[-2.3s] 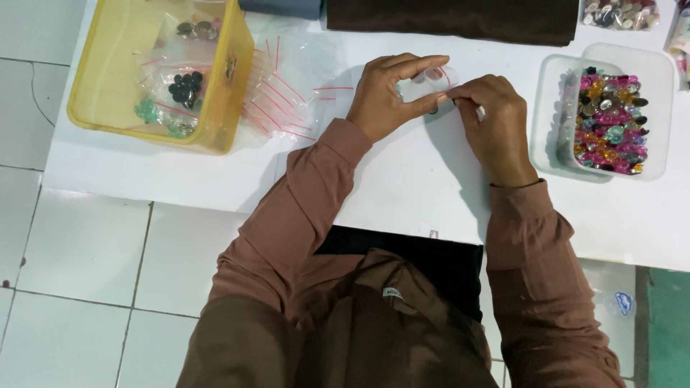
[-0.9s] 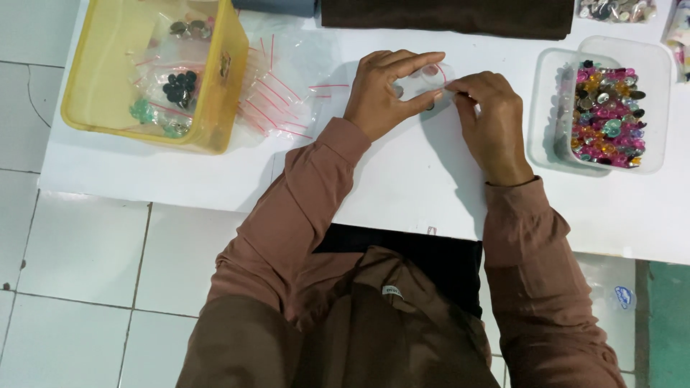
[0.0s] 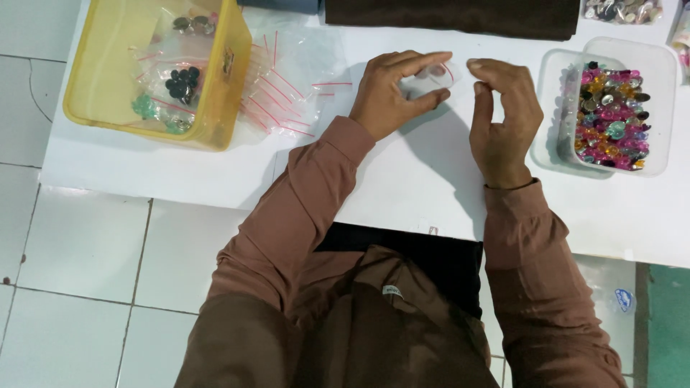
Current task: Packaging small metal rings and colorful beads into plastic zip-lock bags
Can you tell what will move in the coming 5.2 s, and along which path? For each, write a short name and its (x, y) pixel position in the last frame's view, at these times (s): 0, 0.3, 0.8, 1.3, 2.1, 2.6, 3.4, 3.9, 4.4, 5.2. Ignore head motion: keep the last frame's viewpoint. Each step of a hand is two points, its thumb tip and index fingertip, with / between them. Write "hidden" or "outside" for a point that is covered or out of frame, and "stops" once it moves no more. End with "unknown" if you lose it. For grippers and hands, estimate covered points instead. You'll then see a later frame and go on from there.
zip-lock bag of silver metal pieces: (427, 80) (388, 48) (427, 70) (434, 80) (438, 94) (440, 97) (440, 97) (441, 98) (442, 85) (452, 83)
small silver metal ring: (421, 101) (416, 99) (477, 76) hidden hidden hidden hidden hidden hidden hidden
left hand: (446, 92)/(450, 56) (383, 22)/(399, 5) (446, 86)/(447, 43) (445, 79)/(460, 52) (448, 84)/(448, 80) (448, 83)/(444, 86) (444, 77)/(444, 74) (446, 81)/(445, 79) (435, 64)/(433, 64) (434, 79)/(434, 47)
right hand: (480, 80)/(469, 73) (431, 106)/(421, 98) (482, 72)/(478, 69) (478, 78)/(484, 56) (463, 82)/(465, 83) (460, 84)/(464, 90) (464, 80)/(462, 84) (465, 80)/(465, 86) (439, 98)/(442, 94) (487, 68)/(490, 50)

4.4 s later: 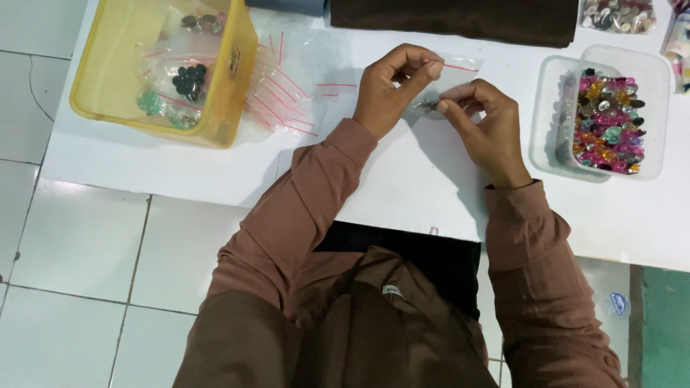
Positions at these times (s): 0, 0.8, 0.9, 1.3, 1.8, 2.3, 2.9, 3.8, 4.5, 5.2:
zip-lock bag of silver metal pieces: (444, 88) (454, 87) (455, 88) (457, 98) (450, 88) (429, 80) (448, 100) (418, 139) (159, 40) hidden
left hand: (438, 68)/(436, 68) (436, 82)/(437, 52) (436, 96)/(443, 65) (451, 105)/(456, 79) (446, 96)/(446, 56) (432, 78)/(430, 26) (446, 81)/(447, 82) (414, 113)/(422, 107) (144, 76)/(167, 56) (205, 48)/(203, 17)
right hand: (441, 102)/(444, 97) (489, 73)/(492, 55) (491, 72)/(498, 56) (480, 77)/(480, 68) (470, 80)/(476, 68) (462, 88)/(462, 81) (473, 78)/(473, 81) (420, 140)/(421, 133) (217, 53)/(172, 34) (376, 129)/(363, 86)

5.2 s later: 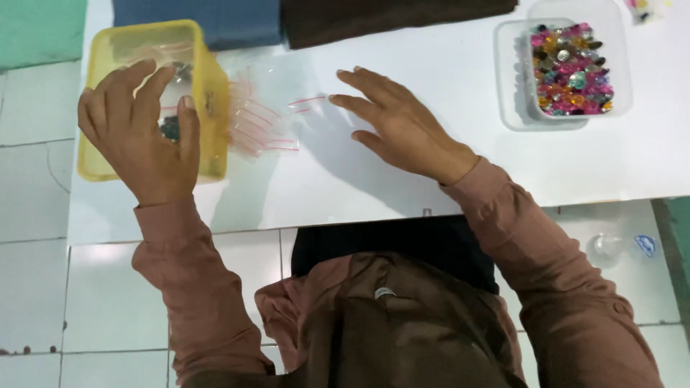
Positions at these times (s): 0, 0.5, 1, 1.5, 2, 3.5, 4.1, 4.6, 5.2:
left hand: (187, 98)/(180, 72) (543, 109)/(551, 94) (552, 100)/(552, 97) (541, 103)/(549, 100) (538, 105)/(546, 102) (547, 100)/(556, 86) (592, 69)/(588, 77) (598, 78)/(609, 62) (596, 81)/(606, 64)
right hand: (356, 132)/(334, 96) (596, 91)/(584, 58) (567, 49)/(553, 44) (578, 84)/(561, 75) (560, 76)/(544, 63) (613, 41)/(628, 28) (620, 40)/(630, 27) stops

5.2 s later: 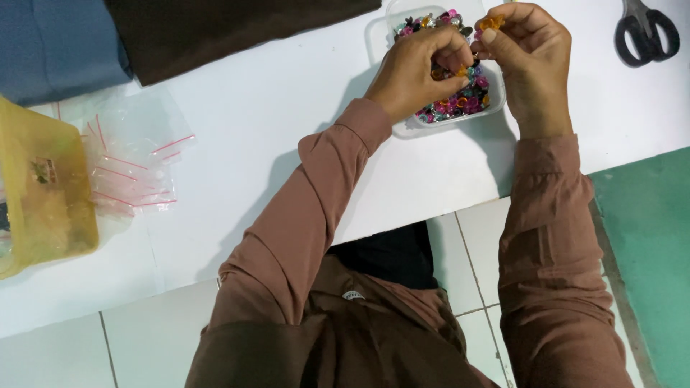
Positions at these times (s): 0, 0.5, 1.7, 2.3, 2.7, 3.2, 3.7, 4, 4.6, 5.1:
bunch of orange beads: (491, 24) (465, 26) (273, 112) stops
orange bead: (461, 72) (362, 74) hidden hidden hidden hidden hidden hidden hidden hidden
orange bead: hidden hidden hidden hidden hidden hidden hidden hidden (445, 73) (444, 55)
left hand: (465, 81)/(467, 65) (367, 80)/(363, 68) (277, 124)/(265, 84) (278, 119)/(272, 83) (302, 106)/(295, 76) (427, 88)/(444, 100) (444, 95)/(452, 92) (448, 96)/(451, 87) (445, 85)/(459, 56) (441, 58)/(454, 36)
right hand: (482, 33)/(490, 17) (445, 38)/(453, 22) (274, 115)/(260, 106) (281, 109)/(272, 104) (358, 78)/(348, 68) (471, 85)/(452, 69) (464, 67)/(445, 60) (462, 69)/(455, 58) (461, 72)/(459, 56) (468, 60)/(465, 48)

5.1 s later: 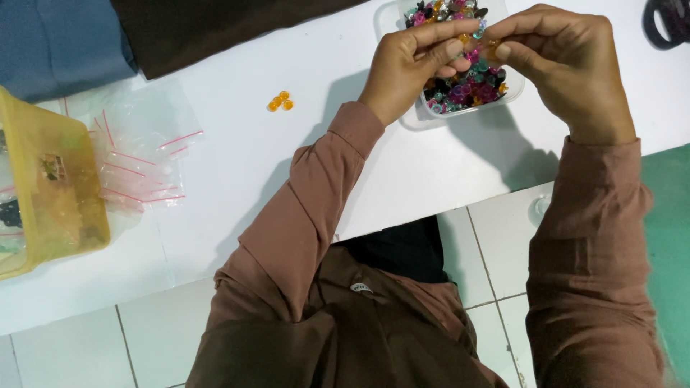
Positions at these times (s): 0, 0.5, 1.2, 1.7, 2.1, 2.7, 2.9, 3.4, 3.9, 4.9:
orange bead: (465, 42) (472, 45) (264, 82) hidden hidden hidden hidden hidden hidden hidden
orange bead: (493, 47) (494, 48) (341, 76) (292, 97) (292, 97) (292, 97) (292, 97) (292, 97) hidden hidden
left hand: (462, 45)/(475, 22) (473, 51)/(482, 27) (269, 83)/(271, 73) (253, 89)/(264, 74) (404, 143)/(406, 93) (435, 156)/(448, 106) (434, 155)/(449, 105) (433, 150)/(447, 102) (325, 126)/(306, 85) (274, 117)/(256, 73)
right hand: (491, 47)/(488, 34) (491, 48)/(492, 30) (334, 80)/(317, 72) (283, 92)/(256, 83) (417, 10)/outside (457, 45)/(430, 40) (448, 18)/(429, 11) (437, 32)/(418, 28) (306, 76)/(295, 72) (285, 86)/(278, 81)

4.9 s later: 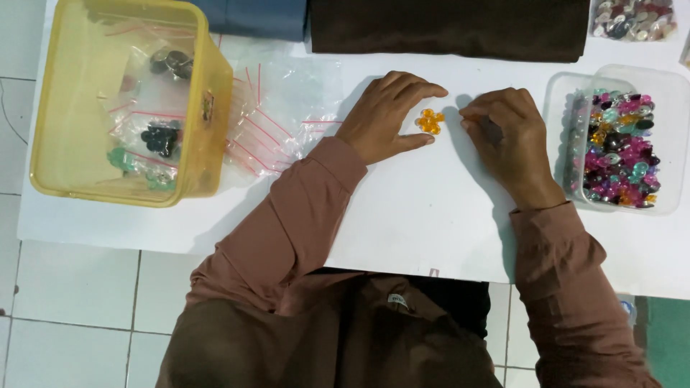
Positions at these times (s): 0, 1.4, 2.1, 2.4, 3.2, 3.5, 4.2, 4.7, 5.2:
empty clear zip-lock bag: (321, 102) (321, 102) (318, 97) (317, 94) (441, 80) (433, 89) (436, 101) (414, 104) (414, 103)
left hand: (432, 139)/(444, 96) (426, 133)/(445, 100) (282, 97)/(291, 57) (276, 103)/(283, 59) (444, 85)/(445, 84) (431, 89)/(424, 92) (436, 100)/(422, 104) (428, 119)/(438, 87) (431, 118)/(427, 95)
right hand: (463, 117)/(463, 111) (438, 141)/(439, 112) (374, 148)/(372, 123) (321, 132)/(319, 119) (463, 90)/(453, 89) (453, 92)/(462, 87) (449, 96)/(449, 101) (442, 111)/(427, 112) (440, 109)/(429, 112)

